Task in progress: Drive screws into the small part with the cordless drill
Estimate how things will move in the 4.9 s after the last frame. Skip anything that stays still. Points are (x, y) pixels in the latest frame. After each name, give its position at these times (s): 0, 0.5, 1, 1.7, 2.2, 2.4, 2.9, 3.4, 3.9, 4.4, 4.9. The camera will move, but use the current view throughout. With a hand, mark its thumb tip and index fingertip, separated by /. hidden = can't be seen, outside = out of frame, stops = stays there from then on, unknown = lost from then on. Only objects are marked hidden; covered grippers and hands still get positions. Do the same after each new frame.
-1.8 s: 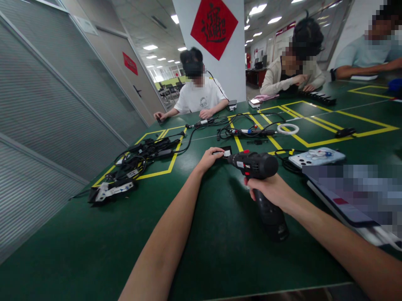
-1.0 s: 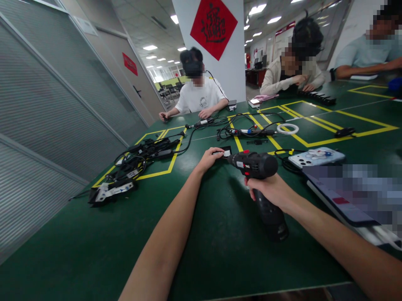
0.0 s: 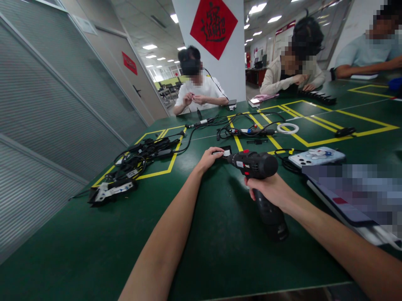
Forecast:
black cordless drill: (259, 174) (259, 174) (259, 174) (259, 174) (258, 173) (257, 186) (240, 203) (240, 206) stops
right hand: (248, 185)/(246, 186) (247, 185)/(247, 186) (247, 185)/(246, 185) (247, 185)/(246, 186) (247, 185)/(244, 185) (244, 191)/(242, 184) (232, 217)/(237, 178) unknown

